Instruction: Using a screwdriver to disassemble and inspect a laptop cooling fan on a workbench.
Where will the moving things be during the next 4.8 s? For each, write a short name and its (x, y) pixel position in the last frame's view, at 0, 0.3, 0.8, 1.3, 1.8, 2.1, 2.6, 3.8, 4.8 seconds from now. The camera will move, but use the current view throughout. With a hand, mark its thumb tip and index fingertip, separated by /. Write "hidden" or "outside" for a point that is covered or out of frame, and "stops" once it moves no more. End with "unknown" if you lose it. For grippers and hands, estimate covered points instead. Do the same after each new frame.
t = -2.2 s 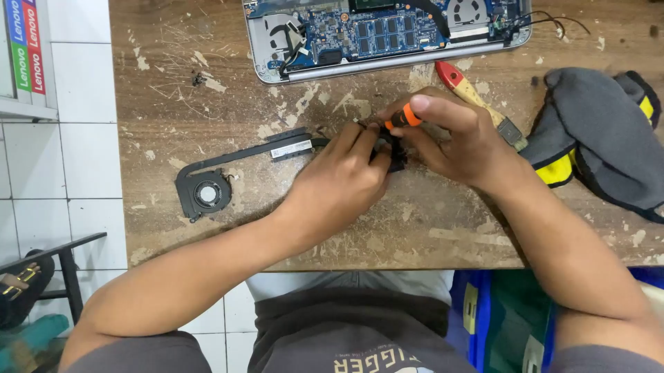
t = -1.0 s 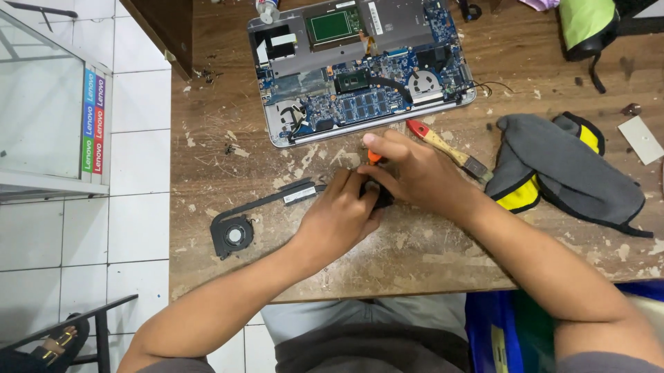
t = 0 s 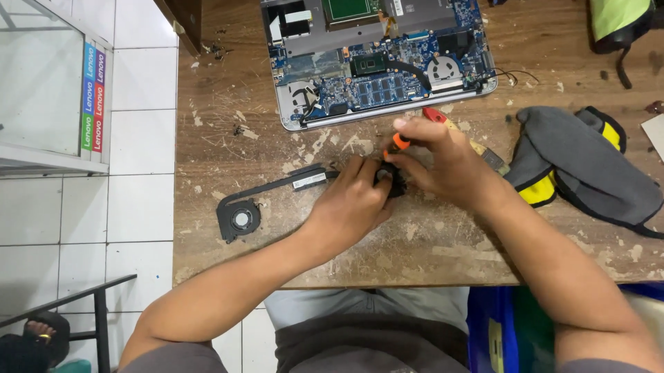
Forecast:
left hand: (387, 200)/(384, 177) (387, 199)/(384, 177) (386, 201)/(383, 178) (385, 202)/(382, 181) (386, 201)/(381, 180) (385, 200)/(382, 178) (385, 200)/(381, 181) (392, 155)/(377, 129) (417, 142)/(412, 131)
right hand: (383, 159)/(389, 121) (388, 156)/(391, 115) (388, 158)/(406, 118) (380, 162)/(385, 125) (384, 158)/(402, 117) (388, 156)/(398, 116) (382, 161)/(402, 120) (387, 162)/(388, 128) (387, 152)/(397, 147)

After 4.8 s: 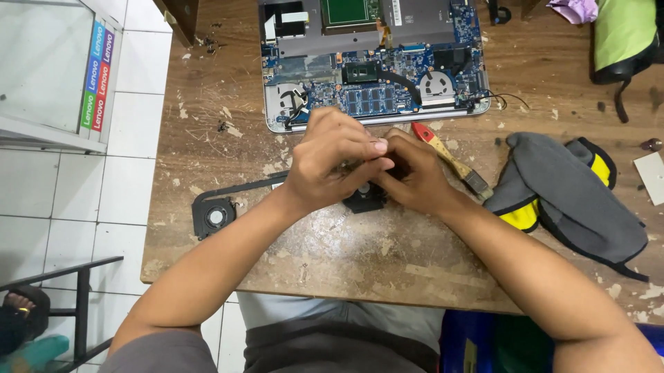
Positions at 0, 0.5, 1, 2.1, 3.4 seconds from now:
left hand: (389, 161)/(385, 149) (391, 167)/(393, 149) (390, 166)/(386, 151) (390, 165)/(388, 134) (386, 152)/(387, 134)

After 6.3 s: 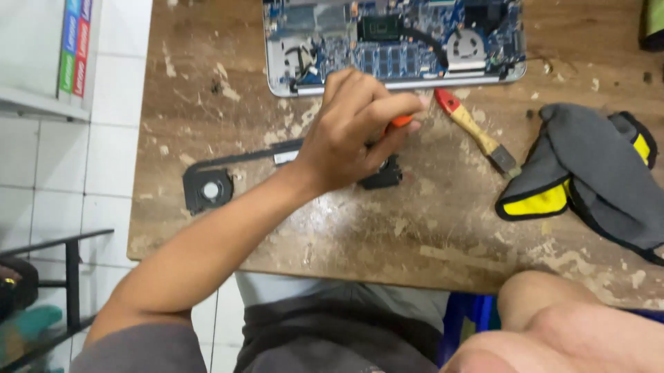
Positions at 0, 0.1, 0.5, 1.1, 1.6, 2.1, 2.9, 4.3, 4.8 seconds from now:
orange and black screwdriver: (400, 121) (399, 125) (406, 127) (402, 111) (407, 120) (409, 133) (407, 124) (410, 113) (406, 114)
left hand: (415, 122)/(418, 106) (413, 124)/(418, 108) (416, 133)/(424, 113) (403, 121)/(416, 90) (421, 130)/(422, 103) (429, 149)/(426, 118) (421, 133)/(424, 113) (408, 124)/(426, 91) (423, 137)/(423, 97)

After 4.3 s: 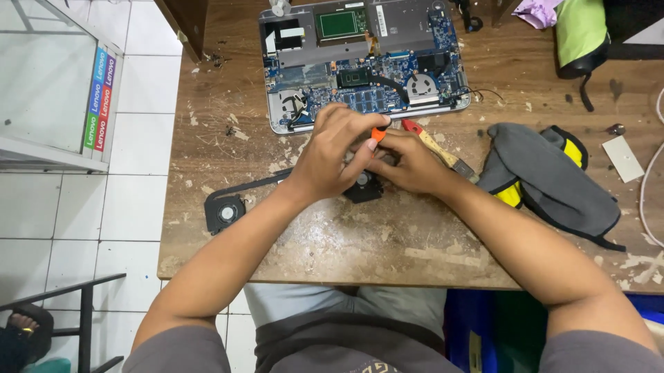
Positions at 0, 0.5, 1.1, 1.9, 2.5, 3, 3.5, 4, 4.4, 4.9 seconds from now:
orange and black screwdriver: (378, 135) (375, 136) (369, 130) (374, 132) (372, 131) (369, 133) (368, 135) (368, 137) (381, 135) (396, 125)
left hand: (375, 142)/(385, 118) (387, 150)/(381, 122) (372, 139)/(372, 115) (377, 145)/(381, 119) (379, 145)/(379, 119) (380, 143)/(377, 117) (381, 150)/(371, 122) (380, 147)/(373, 125) (362, 141)/(377, 113) (344, 126)/(361, 129)
right hand: (361, 162)/(365, 157) (365, 159)/(370, 157) (357, 159)/(359, 151) (367, 155)/(372, 150) (369, 155)/(365, 144) (364, 155)/(364, 139) (364, 154)/(361, 140) (365, 156)/(374, 148) (364, 153)/(376, 139) (375, 134)/(388, 126)

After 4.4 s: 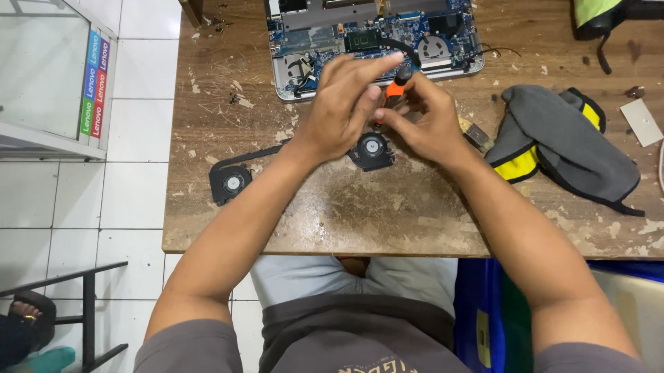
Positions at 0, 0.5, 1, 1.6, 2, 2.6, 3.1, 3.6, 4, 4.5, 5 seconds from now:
orange and black screwdriver: (394, 91) (410, 79) (411, 79) (411, 79) (413, 79) (419, 75) (424, 75) stops
left hand: (377, 92)/(393, 60) (356, 82)/(374, 84) (373, 113)/(371, 96) (372, 118)/(367, 109) (376, 121)/(372, 105) (376, 123)/(369, 103) (381, 118)/(381, 99) (382, 121)/(381, 101) (382, 119)/(380, 99) (382, 117)/(379, 99) (378, 118)/(376, 93)
right hand: (375, 112)/(389, 96) (388, 91)/(402, 80) (389, 89)/(404, 78) (391, 89)/(406, 78) (393, 88)/(407, 78) (399, 83)/(414, 73) (401, 80)/(423, 63) stops

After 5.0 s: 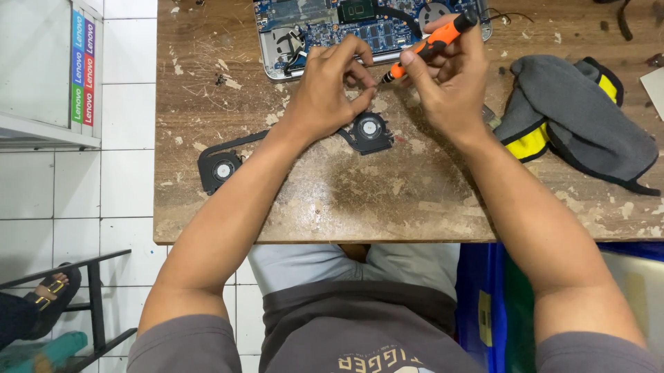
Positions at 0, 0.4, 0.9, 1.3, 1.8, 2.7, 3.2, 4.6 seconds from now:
orange and black screwdriver: (427, 47) (426, 47) (421, 51) (418, 50) (425, 46) (427, 42) (428, 44) (373, 97)
left hand: (376, 95)/(373, 68) (375, 95)/(372, 68) (374, 97)/(370, 72) (373, 94)/(369, 72) (377, 92)/(369, 74) (375, 92)/(367, 82) (358, 122)/(359, 114) (337, 144)/(334, 130)
right hand: (403, 51)/(426, 33) (399, 55)/(423, 34) (397, 61)/(413, 36) (392, 61)/(412, 38) (400, 54)/(421, 30) (404, 49)/(427, 9) (405, 51)/(451, 3) (360, 119)/(376, 60)

